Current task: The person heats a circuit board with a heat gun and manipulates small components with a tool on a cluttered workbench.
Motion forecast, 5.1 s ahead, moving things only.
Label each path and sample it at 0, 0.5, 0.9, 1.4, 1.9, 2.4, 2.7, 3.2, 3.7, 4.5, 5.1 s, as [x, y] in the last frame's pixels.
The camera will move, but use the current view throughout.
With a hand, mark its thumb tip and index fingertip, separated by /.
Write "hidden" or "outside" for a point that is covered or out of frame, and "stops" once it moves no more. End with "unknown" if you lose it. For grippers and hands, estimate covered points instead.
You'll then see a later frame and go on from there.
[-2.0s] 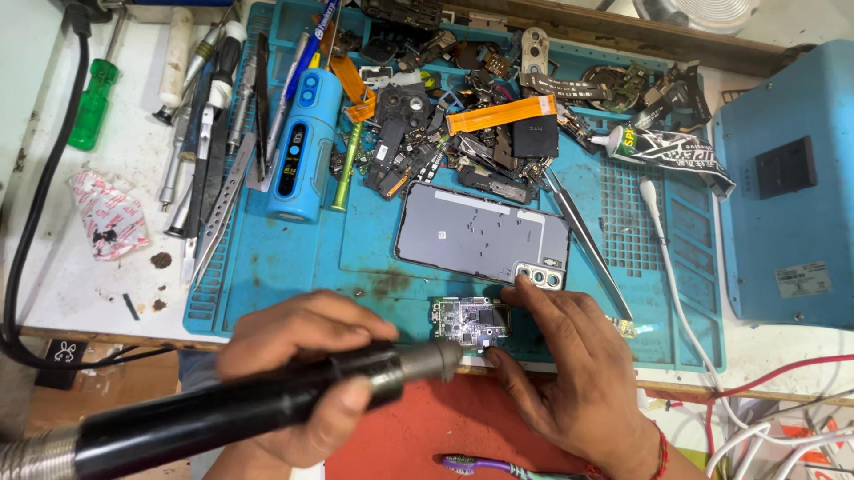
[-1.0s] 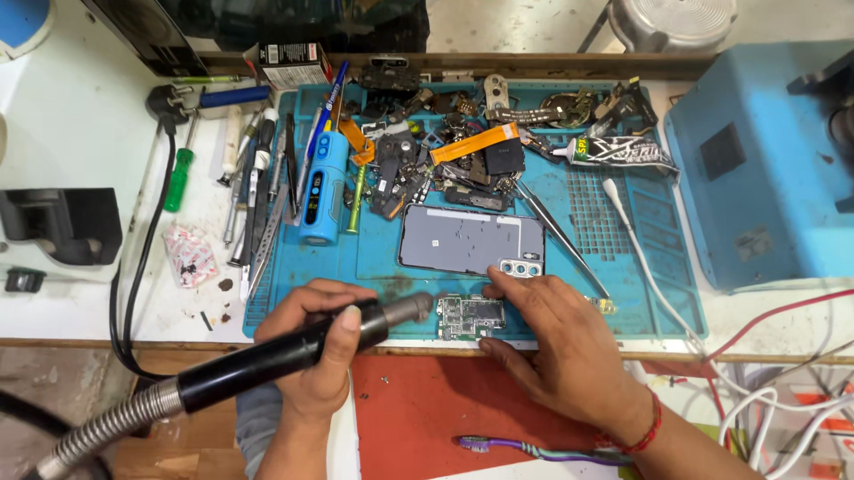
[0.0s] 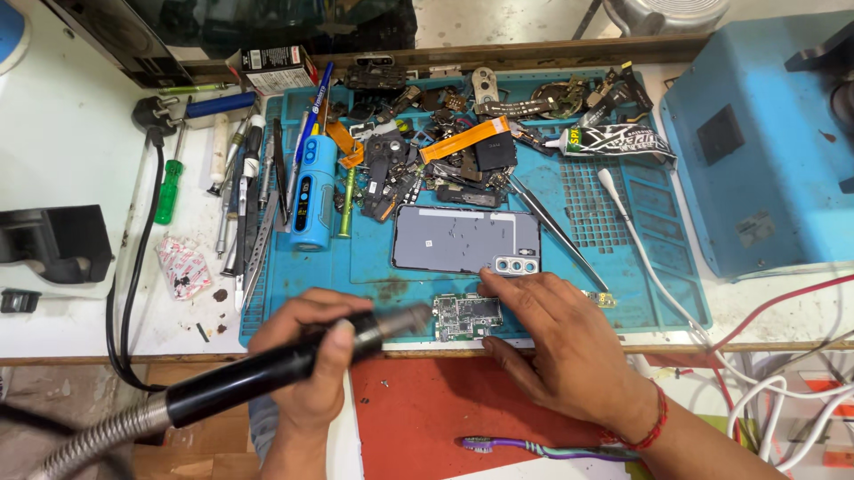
black hot air gun with metal nozzle: [287, 364] [298, 372] [287, 365] [290, 367] [303, 337] [294, 337] [296, 325] [305, 335] [311, 356] [311, 349] [313, 338]
left hand: [344, 333]/[340, 322] [352, 335]/[344, 320] [349, 333]/[346, 320] [350, 340]/[346, 320] [383, 320]/[370, 306] [368, 326]/[363, 300] [375, 321]/[362, 295] [380, 331]/[370, 302] [387, 349]/[378, 315] [384, 338]/[376, 309] [391, 339]/[379, 307]

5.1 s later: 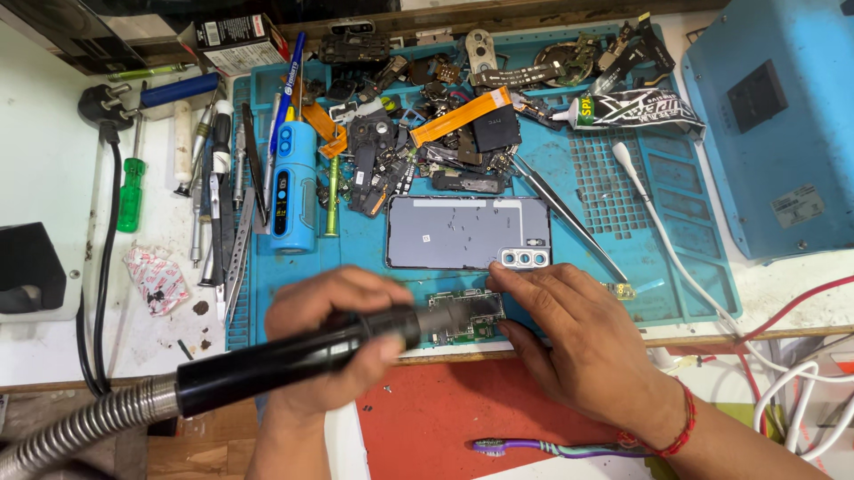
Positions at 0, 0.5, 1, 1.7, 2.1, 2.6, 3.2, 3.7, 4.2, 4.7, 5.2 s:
black hot air gun with metal nozzle: [311, 353] [316, 369] [309, 367] [296, 367] [307, 373] [305, 368] [297, 353] [301, 370] [293, 361] [276, 363] [287, 351]
left hand: [396, 350]/[381, 313] [394, 360]/[383, 316] [391, 356]/[381, 313] [379, 354]/[369, 317] [386, 351]/[373, 314] [378, 348]/[373, 314] [382, 349]/[373, 318] [386, 353]/[373, 318] [386, 347]/[373, 319] [381, 350]/[364, 313] [393, 341]/[369, 306]

